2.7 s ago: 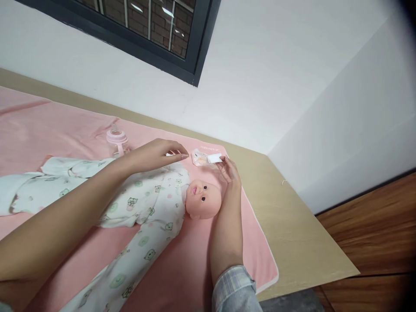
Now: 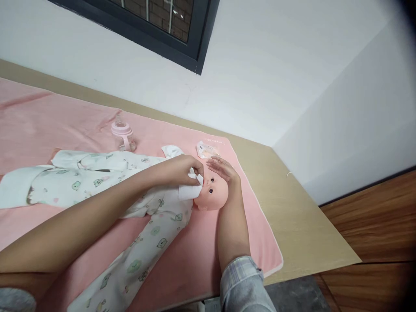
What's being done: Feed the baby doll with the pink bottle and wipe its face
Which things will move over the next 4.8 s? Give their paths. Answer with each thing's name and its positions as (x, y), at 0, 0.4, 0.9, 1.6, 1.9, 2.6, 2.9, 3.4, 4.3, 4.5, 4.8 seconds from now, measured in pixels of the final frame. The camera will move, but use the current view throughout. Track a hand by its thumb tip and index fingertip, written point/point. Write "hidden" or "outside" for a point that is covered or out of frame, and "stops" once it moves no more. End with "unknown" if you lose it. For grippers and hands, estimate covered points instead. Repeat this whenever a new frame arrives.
white folded tissue: (190, 186) (190, 187) (192, 180) (194, 178) (196, 178) (194, 183) (194, 182) (195, 181) (188, 185) stops
left hand: (194, 181)/(201, 183) (193, 181)/(199, 186) (192, 177)/(198, 180) (195, 172)/(200, 176) (195, 170)/(202, 176) (198, 176)/(207, 180) (198, 176)/(206, 180) (198, 173)/(205, 178) (195, 179)/(201, 184) (194, 178)/(201, 182) (195, 176)/(200, 179)

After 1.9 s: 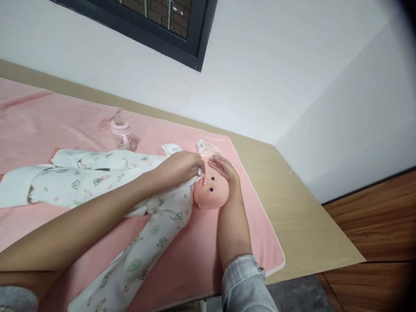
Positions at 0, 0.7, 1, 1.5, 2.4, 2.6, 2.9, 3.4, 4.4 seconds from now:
white folded tissue: (196, 177) (194, 181) (194, 181) (195, 179) (187, 183) (187, 183) (188, 181) (193, 178) (194, 181)
left hand: (195, 169)/(202, 175) (198, 175)/(207, 179) (198, 174)/(207, 178) (198, 172)/(205, 176) (195, 178)/(201, 183) (193, 176)/(201, 180) (195, 174)/(200, 178) (195, 171)/(202, 176) (197, 173)/(205, 177)

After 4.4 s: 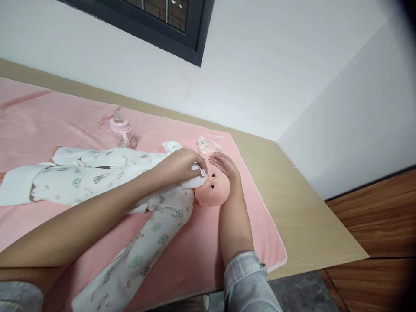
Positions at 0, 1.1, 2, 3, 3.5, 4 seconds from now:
white folded tissue: (194, 179) (185, 152) (223, 148) (214, 145) stops
left hand: (198, 170)/(206, 174) (185, 147)/(193, 125) (132, 98)/(133, 90) (125, 122)/(105, 100) (125, 138)/(123, 123) unknown
right hand: (215, 154)/(216, 154) (191, 150)/(187, 139) (226, 146)/(223, 142) (233, 148)/(232, 145) (225, 166)/(232, 155) (229, 158)/(235, 150)

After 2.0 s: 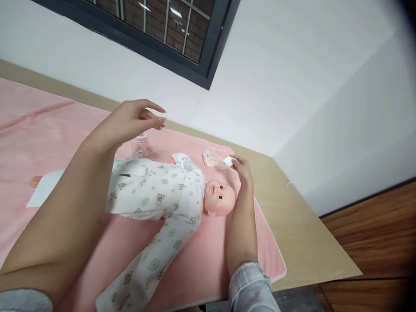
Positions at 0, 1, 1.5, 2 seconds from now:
white folded tissue: (228, 161) (219, 158) stops
left hand: (167, 121)/(165, 114) (148, 136)/(133, 116) (145, 149)/(142, 135) unknown
right hand: (232, 160)/(229, 156) (237, 162)/(236, 159) (229, 178)/(234, 168) (233, 171)/(238, 164)

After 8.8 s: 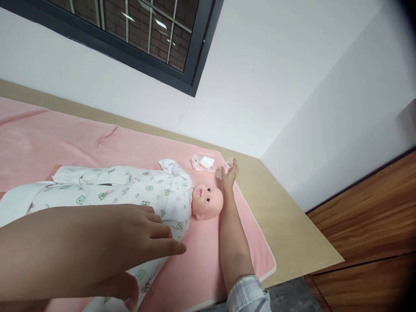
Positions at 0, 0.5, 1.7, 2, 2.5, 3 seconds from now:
pink baby bottle: (224, 171) (229, 170) (178, 152) (149, 145) (137, 153) (132, 152)
clear bottle cap: (231, 162) (237, 165) (218, 144) (233, 162) (222, 177) (221, 178)
right hand: (223, 168)/(234, 159) (232, 166)/(242, 160) (205, 147)/(232, 135) (225, 163)/(238, 157) (219, 178)/(227, 171) (222, 174)/(227, 172)

